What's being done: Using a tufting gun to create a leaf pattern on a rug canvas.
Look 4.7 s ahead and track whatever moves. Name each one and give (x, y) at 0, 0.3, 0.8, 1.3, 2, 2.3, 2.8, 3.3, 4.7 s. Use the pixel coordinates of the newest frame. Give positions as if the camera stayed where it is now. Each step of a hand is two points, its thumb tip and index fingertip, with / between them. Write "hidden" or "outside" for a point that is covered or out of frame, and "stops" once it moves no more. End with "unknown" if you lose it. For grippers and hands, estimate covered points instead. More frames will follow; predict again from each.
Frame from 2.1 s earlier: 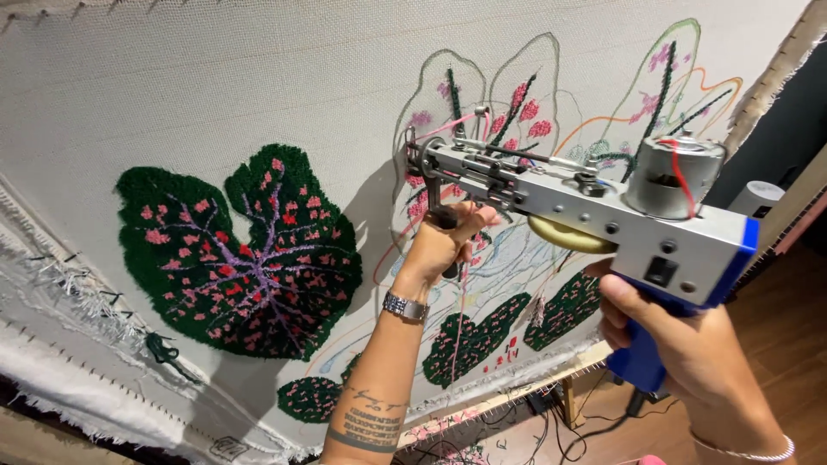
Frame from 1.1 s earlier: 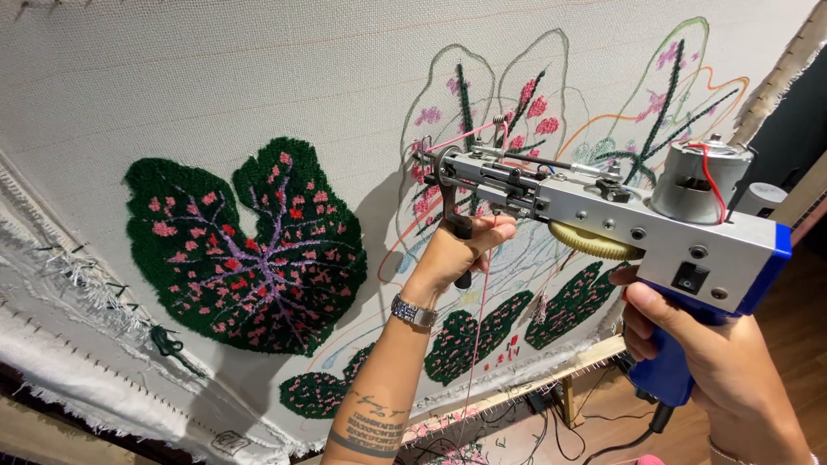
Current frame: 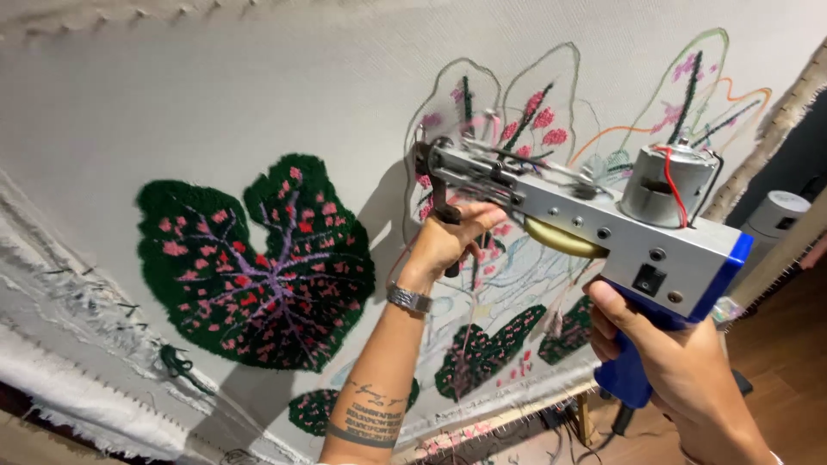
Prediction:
silver and blue tufting gun: (607, 235) (618, 232) (658, 244) (632, 239) (606, 236) (611, 229) (624, 232) (651, 251) (598, 235)
left hand: (499, 216)/(504, 209) (497, 221)/(500, 217) (518, 245)/(526, 247) (513, 249)/(512, 252) (507, 225)/(505, 224) (502, 218)/(508, 218) (503, 224)/(506, 226) (515, 251)/(524, 256) (499, 219)/(504, 216)
right hand: (599, 288)/(603, 286) (613, 296)/(603, 289) (678, 322)/(653, 309) (643, 308)/(625, 299) (601, 294)/(609, 291) (609, 291)/(614, 283) (624, 299)/(615, 288) (675, 333)/(657, 318) (597, 297)/(602, 291)

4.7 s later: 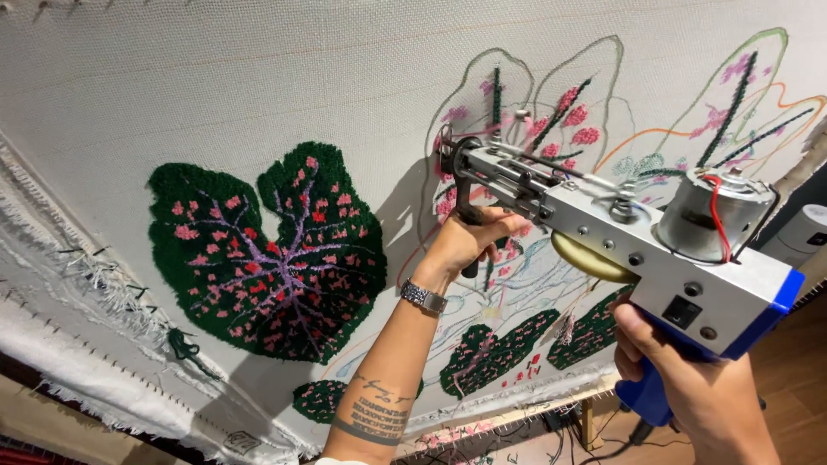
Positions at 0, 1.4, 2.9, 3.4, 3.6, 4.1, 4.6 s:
silver and blue tufting gun: (631, 247) (675, 261) (640, 245) (696, 266) (704, 265) (720, 266) (732, 262)
left hand: (524, 222)/(528, 219) (546, 258)/(545, 260) (519, 222)/(523, 223) (551, 239)/(559, 242) (537, 238)/(543, 232) (439, 165)/(429, 161) (430, 169)/(421, 171)
right hand: (628, 313)/(632, 307) (691, 342)/(675, 328) (640, 315)/(638, 306) (711, 352)/(689, 333) (723, 360)/(695, 337) (743, 362)/(707, 335) (756, 367)/(719, 345)

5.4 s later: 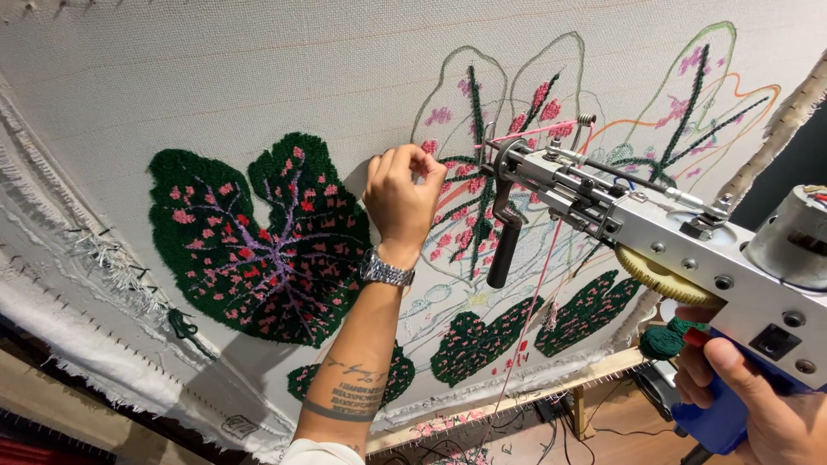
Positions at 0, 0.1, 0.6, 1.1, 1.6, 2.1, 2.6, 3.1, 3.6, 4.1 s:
silver and blue tufting gun: (691, 252) (690, 256) (668, 256) (663, 258) (641, 251) (627, 247) (617, 240) (576, 244) (588, 239) (619, 247)
left hand: (428, 157)/(422, 162) (427, 165)/(419, 170) (429, 158)/(422, 156) (419, 172)/(413, 178) (504, 249)/(512, 230) (513, 259)/(504, 266) (511, 253)/(508, 246) (489, 225)/(476, 214) (491, 218)/(486, 204) (501, 233)/(512, 223)
right hand: (712, 346)/(689, 318) (710, 347)/(689, 315) (691, 346)/(686, 335) (687, 348)/(681, 336) (667, 336)/(656, 322) (652, 327)/(643, 314) (632, 314)/(626, 296) (564, 299)/(567, 295) (580, 292)/(583, 290) (627, 317)/(623, 302)

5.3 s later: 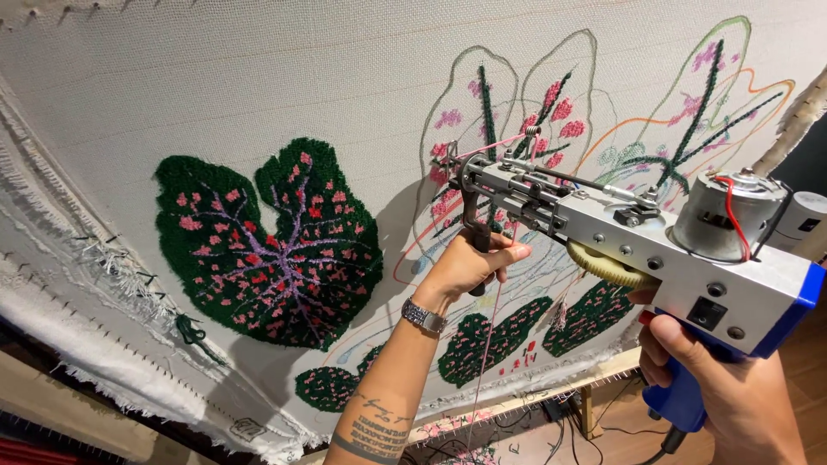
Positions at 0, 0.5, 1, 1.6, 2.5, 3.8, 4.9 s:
silver and blue tufting gun: (636, 249) (630, 241) (602, 239) (614, 233) (652, 247) (612, 235) (695, 263)
left hand: (526, 251)/(516, 255) (526, 248)/(529, 240) (514, 222)/(513, 223) (516, 218)/(517, 210) (539, 252)/(540, 255) (520, 222)/(519, 212) (557, 234)/(562, 234)
right hand: (657, 323)/(652, 306) (649, 314)/(645, 299) (596, 299)/(595, 293) (610, 294)/(616, 291) (680, 324)/(680, 317) (612, 298)/(617, 296) (717, 348)/(705, 335)

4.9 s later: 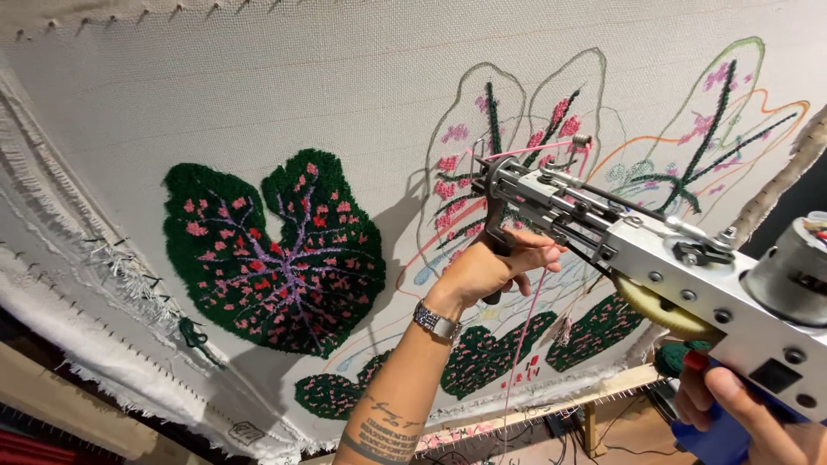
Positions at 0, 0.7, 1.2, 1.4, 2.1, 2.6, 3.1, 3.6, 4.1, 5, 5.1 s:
silver and blue tufting gun: (691, 287) (556, 288) (392, 336) (385, 343) (409, 356) (415, 366) (427, 365) (500, 336) (620, 321) (665, 319) (665, 319)
left hand: (552, 252)/(558, 252) (434, 302)/(451, 309) (320, 379)/(326, 362) (308, 387)/(315, 373) (332, 394)/(325, 378) (338, 400)/(318, 378) (344, 398)/(330, 379) (399, 346)/(407, 346) (498, 307)/(493, 316) (536, 301)/(539, 303) (534, 303)/(535, 301)
right hand: (713, 375)/(702, 360) (731, 305)/(620, 268) (465, 187)/(470, 176) (459, 181)/(463, 172) (468, 198)/(471, 193) (466, 172)/(469, 160) (485, 190)/(486, 191) (542, 381)/(542, 381) (666, 386)/(653, 382) (699, 386)/(680, 372) (700, 387)/(676, 370)

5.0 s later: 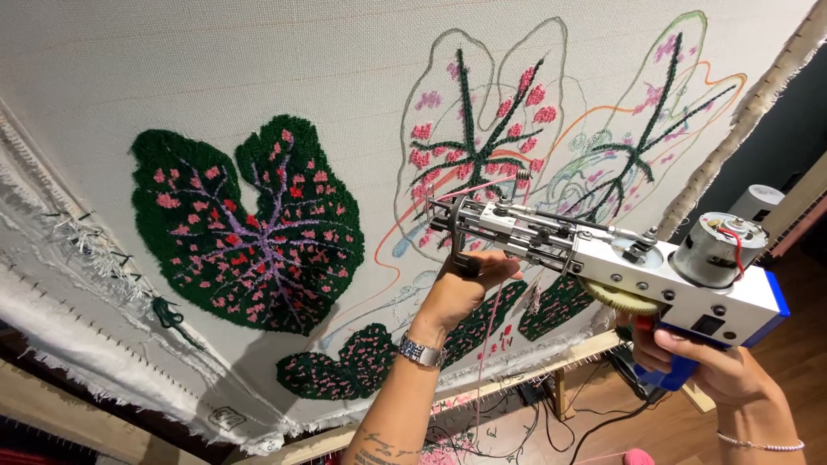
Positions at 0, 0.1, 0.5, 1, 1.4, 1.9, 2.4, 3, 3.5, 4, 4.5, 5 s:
silver and blue tufting gun: (631, 278) (631, 278) (638, 276) (645, 252) (643, 222) (642, 221) (578, 227) (566, 224) (575, 224) (643, 238) (619, 228) (629, 236)
left hand: (513, 268)/(515, 270) (511, 270)/(512, 268) (516, 271)/(520, 266) (521, 241)/(525, 253) (519, 214)/(527, 216) (516, 215)/(518, 221) (497, 198)/(497, 211) (483, 193)/(489, 201) (490, 192)/(492, 201) (510, 225)/(529, 217) (508, 228)/(518, 232) (509, 229)/(519, 231)
right hand: (660, 337)/(644, 327) (661, 338)/(640, 325) (678, 338)/(647, 318) (679, 317)/(650, 309) (666, 288)/(637, 284) (667, 287)/(643, 282) (577, 289)/(578, 269) (567, 283)/(562, 281) (573, 283)/(569, 275) (664, 312)/(654, 299) (636, 298)/(620, 282) (648, 310)/(632, 296)

